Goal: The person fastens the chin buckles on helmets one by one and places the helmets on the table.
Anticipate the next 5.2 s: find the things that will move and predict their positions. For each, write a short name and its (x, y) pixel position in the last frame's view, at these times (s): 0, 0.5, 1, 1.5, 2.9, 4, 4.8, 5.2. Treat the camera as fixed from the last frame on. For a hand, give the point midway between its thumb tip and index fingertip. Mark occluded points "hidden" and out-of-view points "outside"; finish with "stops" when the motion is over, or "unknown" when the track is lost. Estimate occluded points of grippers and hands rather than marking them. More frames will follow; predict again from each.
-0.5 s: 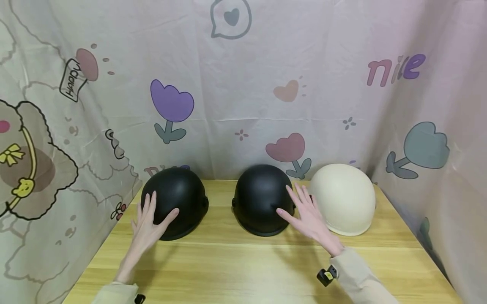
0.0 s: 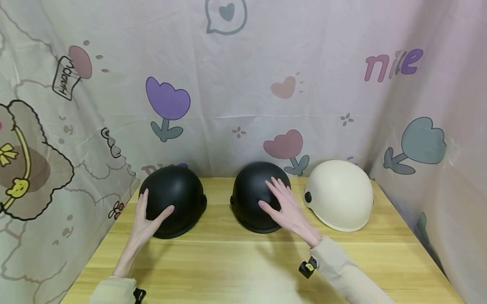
left hand: (150, 200) (144, 199) (138, 196) (132, 195) (132, 191) (138, 193) (140, 191) (140, 190)
right hand: (258, 193) (239, 197) (223, 202) (214, 200) (193, 201) (191, 202) (193, 198) (195, 194)

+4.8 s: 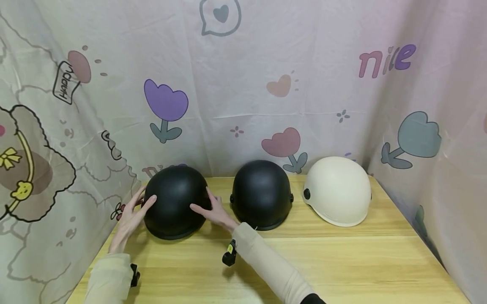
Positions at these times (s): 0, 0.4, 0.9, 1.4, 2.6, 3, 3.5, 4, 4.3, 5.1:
black helmet: (176, 202) (176, 201) (177, 198) (179, 195) (181, 193) (179, 192) (179, 195) stops
left hand: (141, 192) (141, 190) (139, 186) (139, 187) (141, 178) (140, 174) (147, 173) (156, 173) (160, 173) (164, 173)
right hand: (193, 197) (195, 194) (197, 191) (196, 184) (198, 179) (196, 180) (194, 181) (192, 183) stops

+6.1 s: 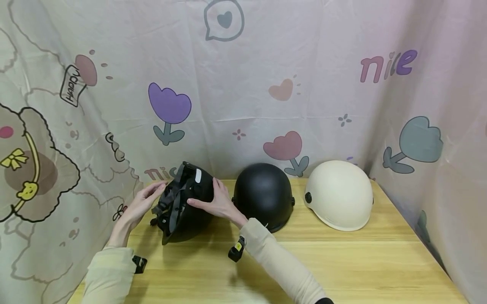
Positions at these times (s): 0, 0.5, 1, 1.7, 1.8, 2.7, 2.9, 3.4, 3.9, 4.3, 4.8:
left hand: (157, 185) (157, 189) (159, 198) (155, 201) (152, 199) (144, 193) (145, 194) (146, 195) (146, 194) (147, 197) (149, 199)
right hand: (196, 188) (190, 187) (191, 190) (198, 192) (199, 192) (206, 196) (207, 197) (207, 196) (208, 195) (205, 193) (193, 194)

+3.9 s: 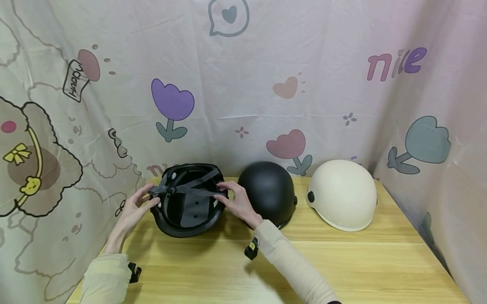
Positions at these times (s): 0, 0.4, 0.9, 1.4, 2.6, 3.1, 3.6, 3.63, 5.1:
left hand: (148, 191) (149, 194) (151, 196) (151, 197) (155, 195) (154, 194) (154, 195) (154, 195) (138, 191)
right hand: (210, 193) (207, 191) (196, 192) (182, 196) (180, 198) (187, 195) (192, 191) (192, 190) (196, 177)

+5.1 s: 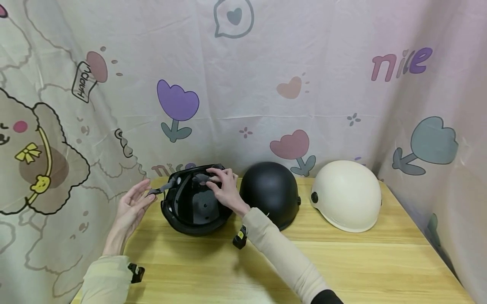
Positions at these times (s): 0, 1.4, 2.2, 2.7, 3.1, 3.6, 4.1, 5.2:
left hand: (143, 190) (160, 184) (177, 188) (178, 193) stops
right hand: (200, 177) (204, 168) (207, 183) (206, 185) (201, 189) (201, 191) (205, 190) (203, 193)

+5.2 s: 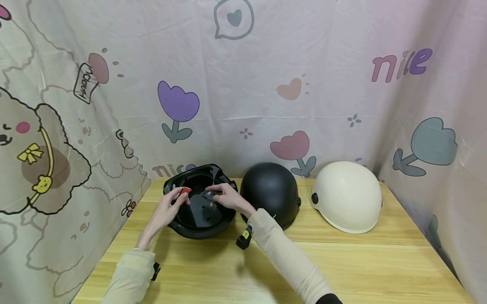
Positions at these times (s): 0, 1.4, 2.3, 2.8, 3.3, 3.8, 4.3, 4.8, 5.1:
left hand: (182, 195) (182, 194) (185, 199) (185, 198) (186, 200) (183, 198) (184, 204) stops

